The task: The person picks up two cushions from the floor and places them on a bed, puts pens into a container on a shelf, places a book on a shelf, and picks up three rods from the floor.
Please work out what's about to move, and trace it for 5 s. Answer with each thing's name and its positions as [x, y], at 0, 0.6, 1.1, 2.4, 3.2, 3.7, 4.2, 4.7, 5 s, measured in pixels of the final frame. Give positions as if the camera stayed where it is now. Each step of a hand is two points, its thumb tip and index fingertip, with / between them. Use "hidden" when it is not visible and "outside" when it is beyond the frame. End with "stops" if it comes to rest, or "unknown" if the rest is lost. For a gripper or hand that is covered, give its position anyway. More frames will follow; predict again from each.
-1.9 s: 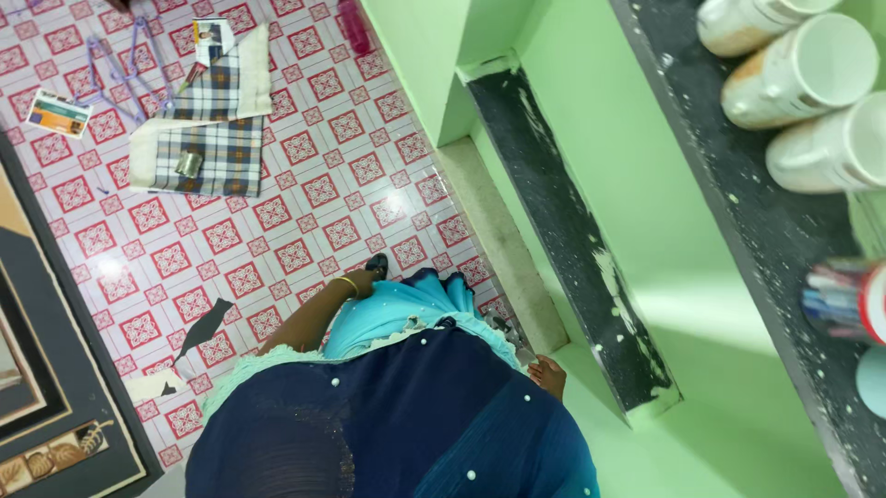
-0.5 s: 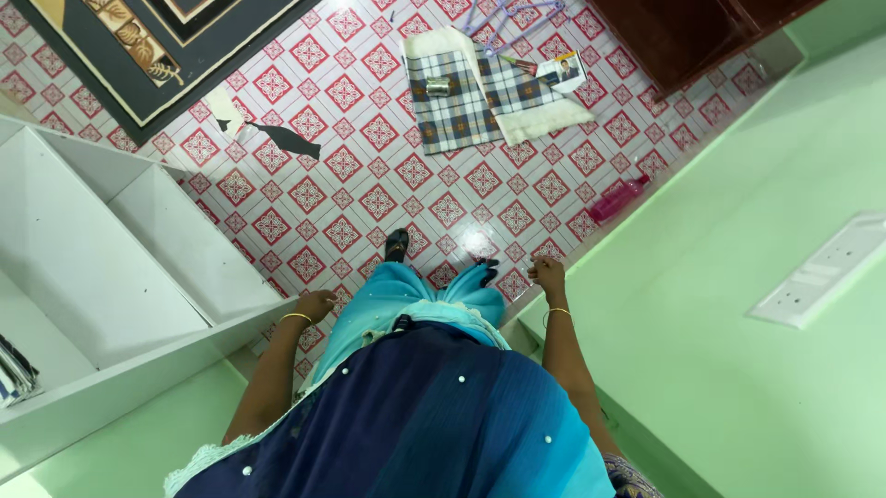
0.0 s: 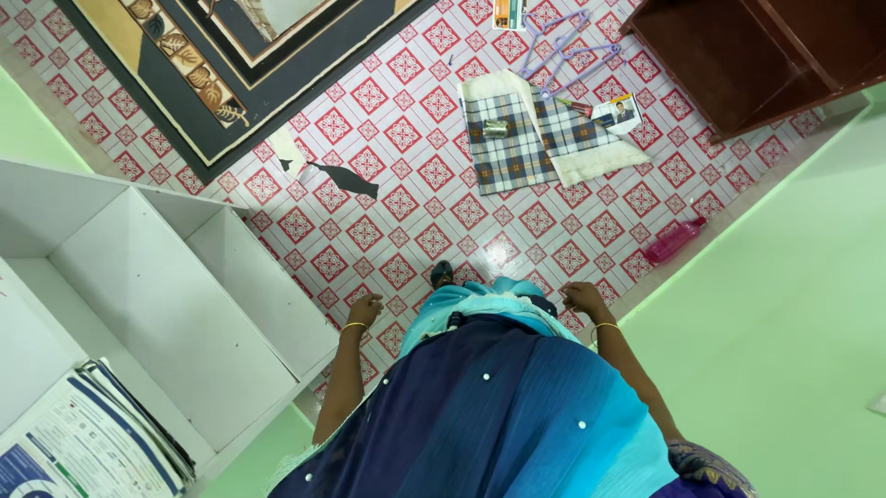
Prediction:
left hand: [382, 299]/[385, 294] [360, 210]/[361, 207] [360, 151]/[361, 152] [341, 47]/[339, 54] [369, 117]/[368, 122] [437, 61]/[437, 66] outside [503, 54]/[505, 65] [498, 112]/[496, 119]
right hand: [558, 285]/[554, 287] [529, 160]/[528, 167] [484, 27]/[481, 34] outside outside outside/[217, 9] [261, 77]/[270, 82] [303, 97]/[310, 100] [318, 145]/[325, 147]

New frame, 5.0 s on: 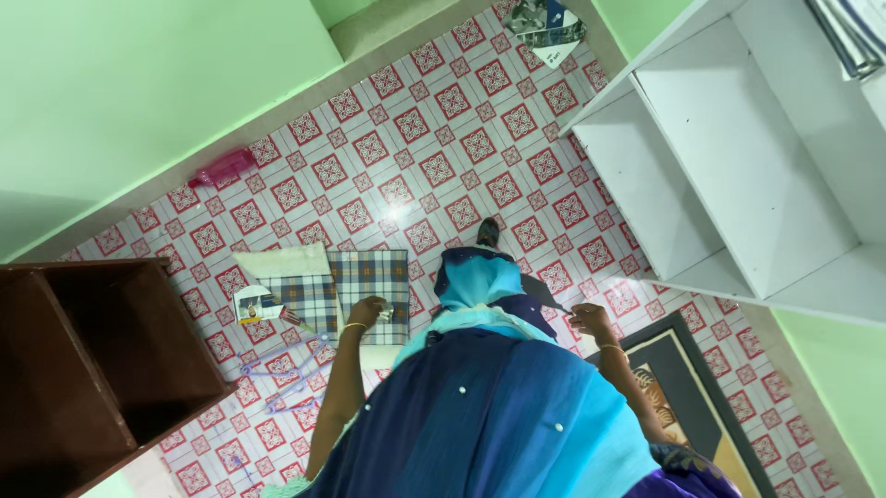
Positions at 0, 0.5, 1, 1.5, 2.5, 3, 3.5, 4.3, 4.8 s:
LIFE @ GIBS booklet: [544, 28] [544, 28] [544, 28] [544, 28] hidden hidden [535, 36] outside outside
left hand: [385, 301]/[388, 296] [390, 210]/[392, 209] [370, 50]/[375, 56] outside [502, 30]/[503, 31] unknown
right hand: [572, 302]/[565, 301] [582, 147]/[575, 147] [542, 136]/[541, 139] [539, 38]/[535, 43] [543, 62]/[546, 63] unknown

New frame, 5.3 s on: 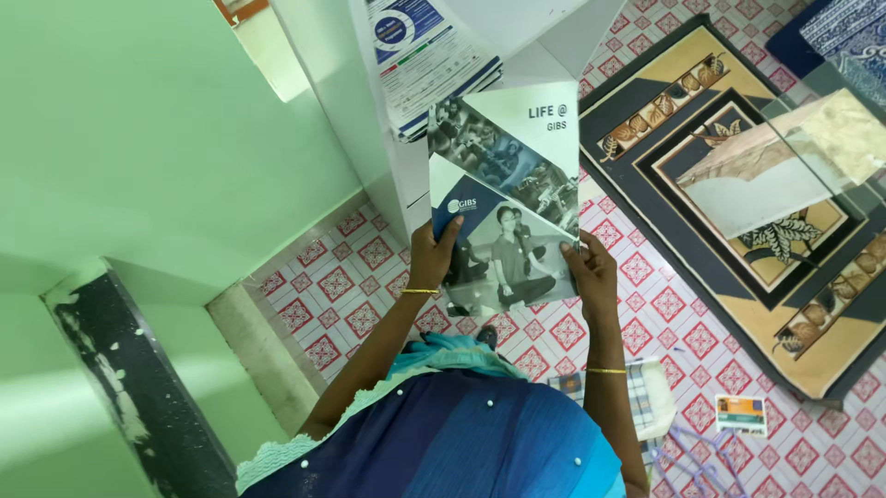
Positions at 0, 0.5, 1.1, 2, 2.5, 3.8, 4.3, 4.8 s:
LIFE @ GIBS booklet: [504, 198] [486, 105] [416, 60] [405, 59] [399, 58] [367, 58] [367, 58] hidden
left hand: [459, 224]/[455, 231] [478, 151]/[437, 107] [473, 130]/[457, 97] [473, 113]/[455, 82] [470, 105]/[447, 74] [486, 252]/[492, 241] [520, 233]/[519, 230] [596, 169]/[596, 171]
right hand: [565, 250]/[566, 237] [560, 148]/[559, 137] [494, 53]/[492, 36] [491, 57]/[490, 25] [484, 101]/[464, 75] [589, 353]/[583, 359] [654, 320]/[649, 317] [668, 353]/[662, 352]

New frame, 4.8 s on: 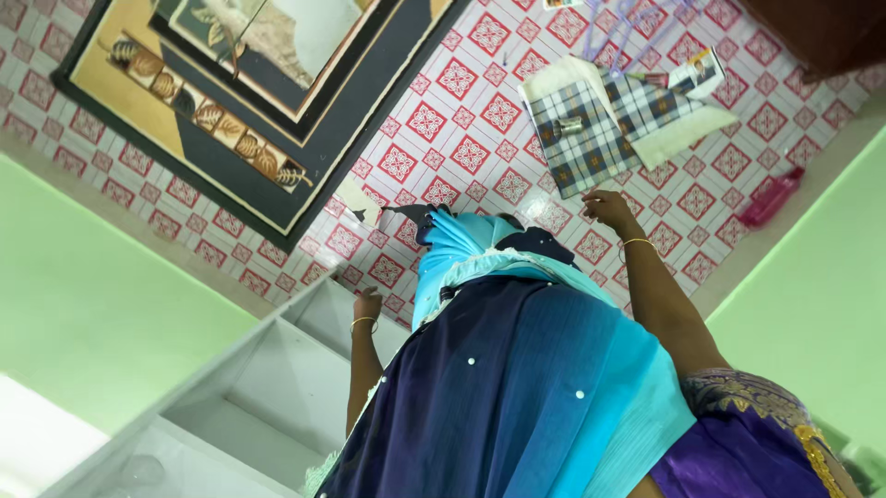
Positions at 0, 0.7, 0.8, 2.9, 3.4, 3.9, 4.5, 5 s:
steel tumbler: [569, 126] [569, 126] [569, 126] [555, 144] [680, 102] [769, 108] [670, 336] [720, 490]
left hand: [383, 291]/[380, 282] [437, 139]/[440, 129] [443, 126]/[446, 117] unknown
right hand: [584, 198]/[578, 196] [600, 212]/[593, 213] [625, 184]/[617, 183] [569, 152]/[559, 148] [662, 121]/[646, 115] [738, 93]/[774, 126] [670, 303]/[672, 348] [735, 474]/outside

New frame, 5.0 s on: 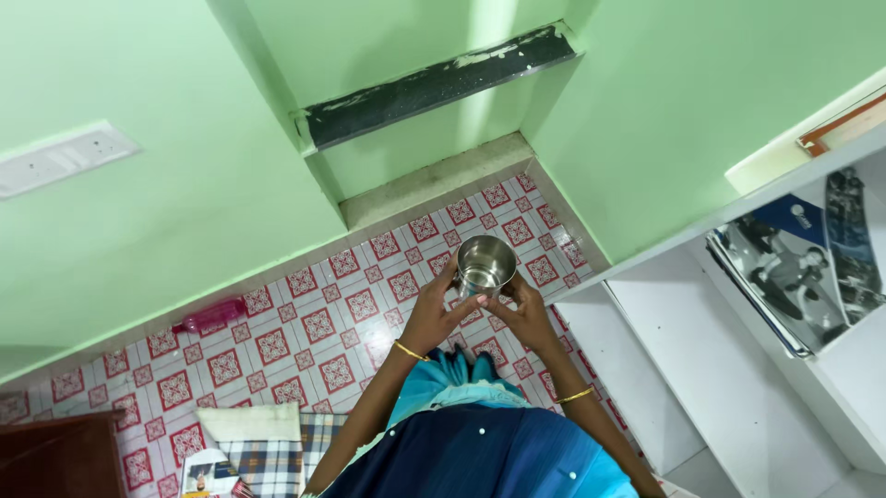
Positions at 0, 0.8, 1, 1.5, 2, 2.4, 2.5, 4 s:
steel tumbler: [485, 268] [515, 30] outside outside outside outside outside outside
left hand: [486, 298]/[467, 244] outside outside outside outside outside outside [530, 53]/[535, 47]
right hand: [480, 302]/[489, 265] outside outside outside outside outside outside [555, 30]/[549, 27]

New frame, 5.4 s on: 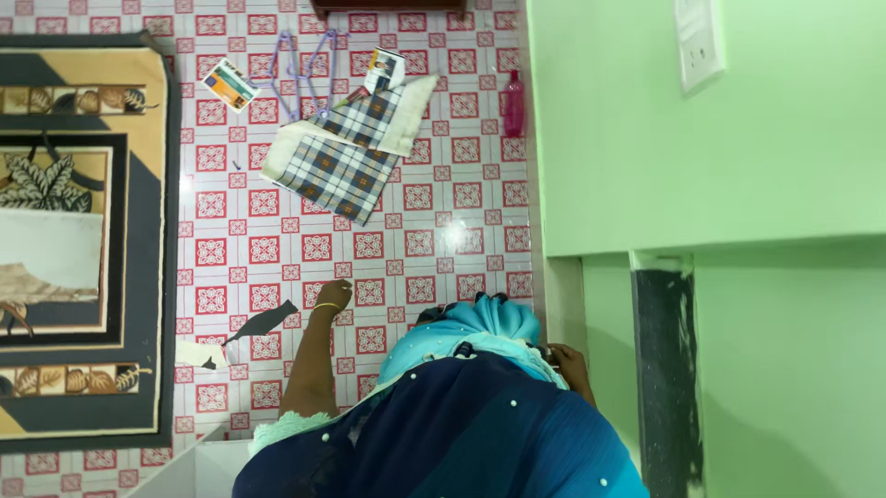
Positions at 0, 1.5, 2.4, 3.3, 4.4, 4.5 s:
left hand: [355, 286]/[356, 282] [307, 327]/[307, 324] [231, 204]/[234, 205] [93, 121]/[100, 119] [275, 111]/[279, 113] [291, 119]/[292, 119]
right hand: [549, 343]/[542, 341] [414, 179]/[413, 184] [312, 46]/[311, 53] [253, 58]/[256, 61] [293, 79]/[292, 81] [299, 91]/[298, 92]

